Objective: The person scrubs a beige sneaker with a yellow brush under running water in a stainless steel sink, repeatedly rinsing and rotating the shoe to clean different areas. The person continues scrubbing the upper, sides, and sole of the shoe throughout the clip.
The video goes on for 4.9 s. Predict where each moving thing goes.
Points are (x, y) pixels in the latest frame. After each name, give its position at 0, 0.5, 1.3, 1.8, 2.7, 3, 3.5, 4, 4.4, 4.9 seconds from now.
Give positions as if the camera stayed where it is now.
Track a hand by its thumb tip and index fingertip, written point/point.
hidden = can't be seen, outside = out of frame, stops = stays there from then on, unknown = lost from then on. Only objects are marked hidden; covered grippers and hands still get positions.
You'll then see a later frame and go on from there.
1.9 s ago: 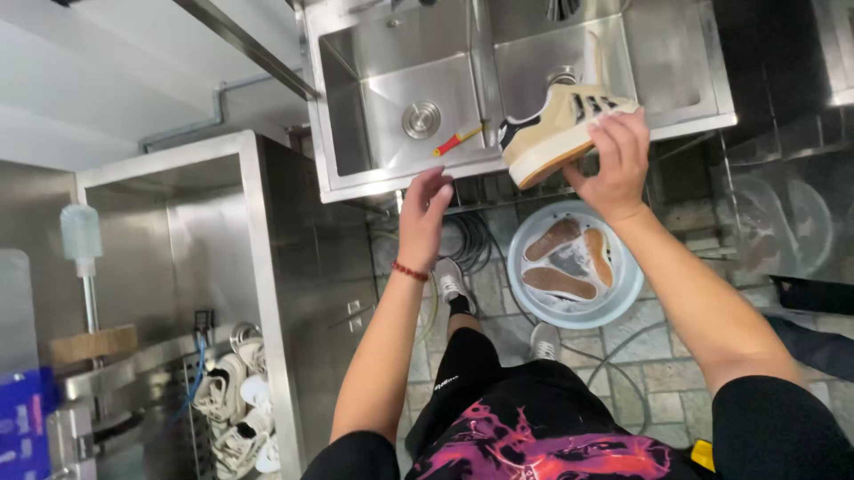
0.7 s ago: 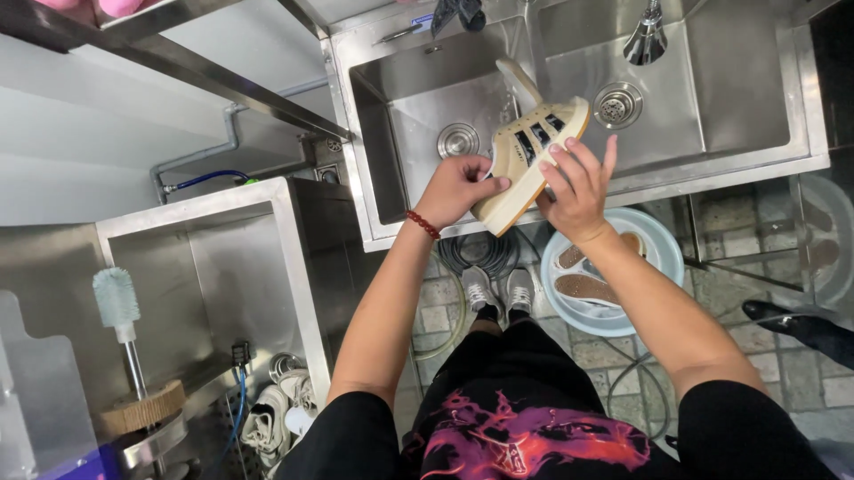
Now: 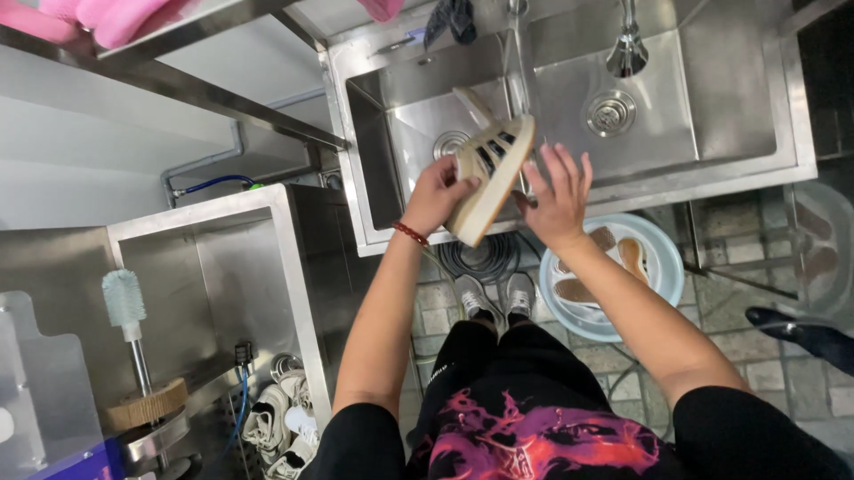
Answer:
beige sneaker with black stripes: (490, 173) (433, 177) (460, 168) (453, 117) (413, 134) (410, 136) (411, 139) (416, 143) (408, 143) (426, 124)
chrome flexible faucet sprayer: (627, 53) (627, 53) (627, 53) (627, 53) (573, 41) (430, 77) (397, 63) stops
left hand: (475, 182)/(475, 167) (429, 196)/(424, 184) (450, 202)/(440, 188) (444, 121)/(445, 117) (401, 125)/(408, 125) (407, 133)/(409, 124) (409, 142)/(409, 136) (410, 143)/(412, 141) (405, 147)/(407, 145) (407, 128)/(406, 114)
right hand: (516, 196)/(521, 180) (565, 223)/(579, 197) (532, 192)/(547, 169) (449, 155)/(465, 103) (548, 48)/(560, 29) (424, 88)/(425, 73) outside (471, 66)/(470, 44) (425, 84)/(416, 90) (437, 108)/(430, 123)

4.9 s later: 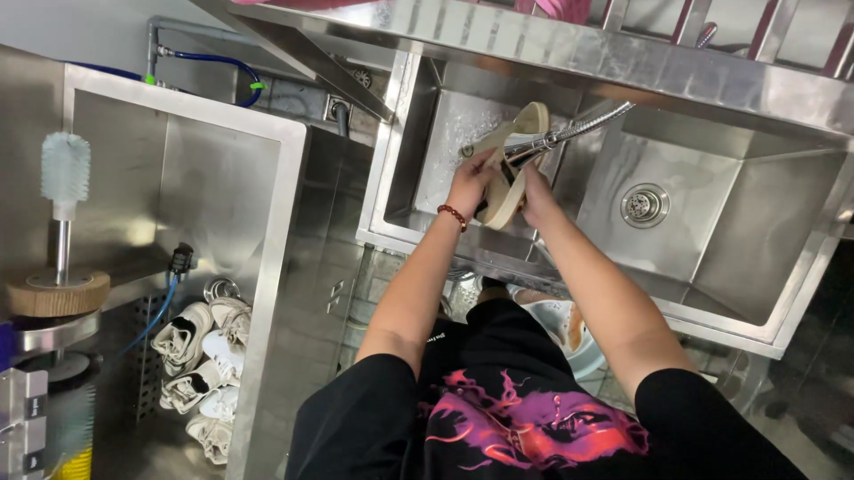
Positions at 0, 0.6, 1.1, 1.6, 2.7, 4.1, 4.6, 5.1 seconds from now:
beige sneaker with black stripes: (510, 167) (489, 167) (497, 173) (514, 188) (518, 204) (509, 184) (506, 180) (516, 179)
yellow brush with red handle: (518, 201) (513, 201) (526, 184) hidden (547, 191) hidden (526, 141) (557, 133)
left hand: (495, 168)/(498, 152) (478, 183)/(479, 177) (474, 156)/(484, 168) (495, 174)/(497, 191) (502, 184)/(514, 167) (495, 165)/(505, 167) (500, 161)/(502, 162) (505, 162)/(510, 165)
right hand: (525, 155)/(507, 160) (516, 185)/(513, 192) (546, 168)/(546, 152) (548, 157)/(547, 153) (534, 178)/(531, 176) (544, 152)/(545, 139) (534, 140)/(544, 135) (561, 130)/(563, 125)

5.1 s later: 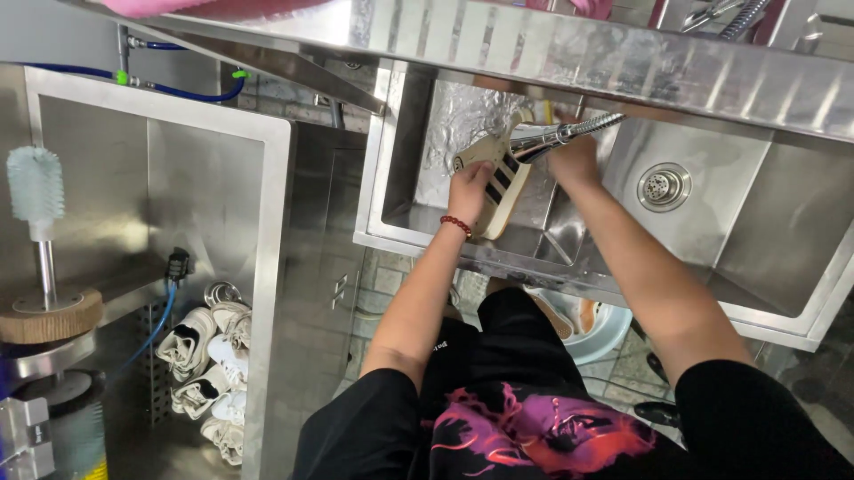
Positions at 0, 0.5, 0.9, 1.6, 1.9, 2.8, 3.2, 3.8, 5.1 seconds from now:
beige sneaker with black stripes: (500, 181) (518, 176) (518, 173) (501, 170) (494, 167) (499, 167) (501, 164) (496, 166) (506, 180)
yellow brush with red handle: (544, 117) (551, 188) (546, 194) (519, 210) (549, 196) (506, 152) (505, 157) (504, 166) (502, 150)
left hand: (488, 164)/(494, 166) (507, 156)/(516, 151) (479, 157)/(495, 156) (466, 137)/(480, 129) (475, 181)/(484, 164) (478, 168)/(495, 160) (492, 181)/(494, 162) (492, 196)/(492, 166) (505, 190)/(509, 171)
right hand: (545, 127)/(547, 120) (527, 183)/(531, 177) (534, 172)/(534, 171) (512, 187)/(508, 180) (541, 191)/(537, 192) (514, 172)/(517, 161) (533, 158)/(536, 152) (507, 179)/(509, 161) (519, 171)/(519, 164)

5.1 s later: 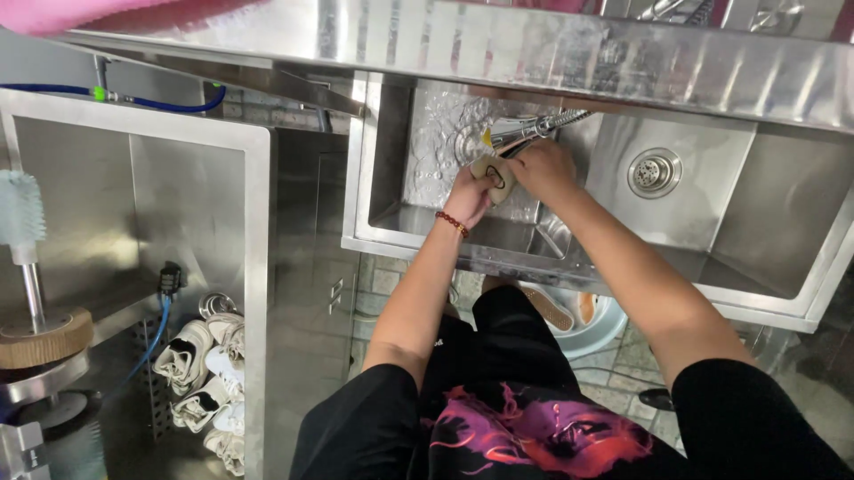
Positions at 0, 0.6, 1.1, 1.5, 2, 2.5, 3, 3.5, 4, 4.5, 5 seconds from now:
beige sneaker with black stripes: (496, 171) (491, 165) (498, 139) (487, 160) (486, 159) (485, 165) (483, 154) (479, 164) (478, 166) (479, 164) (469, 166)
yellow brush with red handle: (491, 140) (491, 149) (491, 158) (508, 166) (526, 173) (521, 172) (528, 170) (489, 136) (490, 131) (481, 144) (471, 158)
left hand: (497, 181)/(499, 161) (474, 163)/(487, 151) (465, 149)/(481, 140) (484, 173)/(483, 157) (483, 176)/(477, 168) (476, 150)/(478, 156) (497, 169)/(492, 153) (493, 183)/(492, 163) (491, 180)/(490, 156) (485, 184)/(483, 152) (484, 180)/(480, 156)
right hand: (509, 161)/(509, 154) (526, 143)/(527, 136) (497, 176)/(496, 156) (531, 141)/(544, 136) (498, 171)/(506, 163) (499, 163)/(498, 157) (512, 163)/(512, 157) (501, 159)/(506, 155) (498, 152)/(505, 149) (511, 151)/(513, 146) (477, 175)/(479, 159)

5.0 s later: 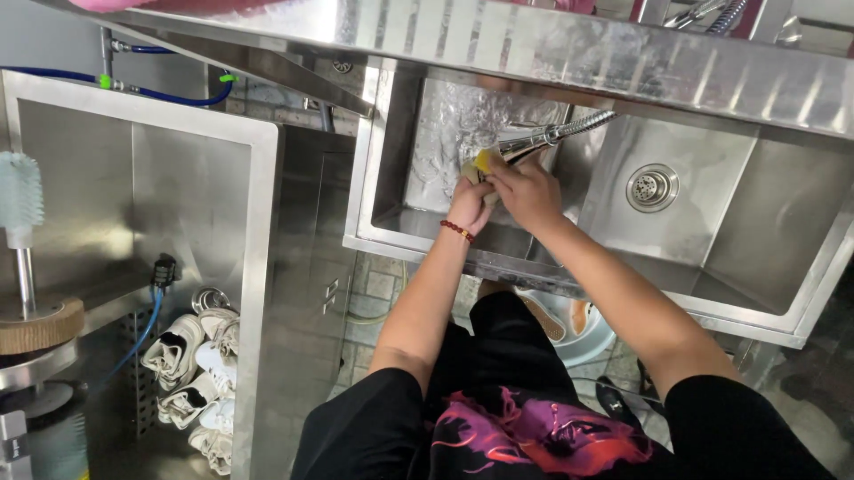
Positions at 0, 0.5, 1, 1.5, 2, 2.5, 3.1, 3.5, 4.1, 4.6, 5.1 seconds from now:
beige sneaker with black stripes: (480, 171) (483, 165) (490, 165) (493, 166) (491, 170) (489, 179) (496, 182) (499, 177) (494, 191) (482, 192) (487, 193)
yellow brush with red handle: (486, 161) (493, 172) (500, 144) (502, 149) (503, 153) (505, 157) (563, 155) (548, 187) (529, 204) (517, 163) (506, 158)
left hand: (494, 185)/(492, 161) (479, 172)/(483, 160) (489, 187)/(493, 162) (488, 190)/(488, 155) (489, 190)/(491, 158) (491, 199)/(491, 166) (485, 193)/(490, 172) (461, 152)/(503, 160) (488, 172)/(509, 169) (457, 175)/(480, 165) (467, 174)/(493, 165)
right hand: (490, 179)/(493, 163) (495, 188)/(495, 170) (506, 154)/(516, 147) (533, 148)/(536, 145) (511, 164)/(517, 156) (514, 170)/(520, 168) (525, 159)/(530, 138) (548, 150)/(544, 151) (537, 150)/(514, 161) (529, 172)/(535, 170) (522, 172)/(534, 173)

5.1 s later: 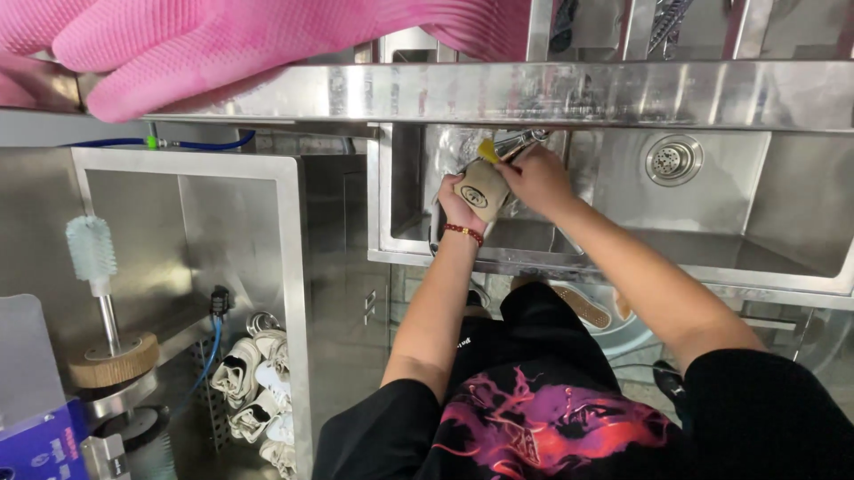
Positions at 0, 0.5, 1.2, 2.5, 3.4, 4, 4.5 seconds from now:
yellow brush with red handle: (491, 153) (495, 144) (502, 130) (494, 147) (550, 167) (534, 140) (520, 118)
right hand: (509, 164)/(521, 164) (530, 146)/(536, 140) (515, 160)/(520, 154) (502, 161)/(506, 156) (549, 153)/(548, 149) (518, 157)/(524, 154) (535, 149)/(546, 147)

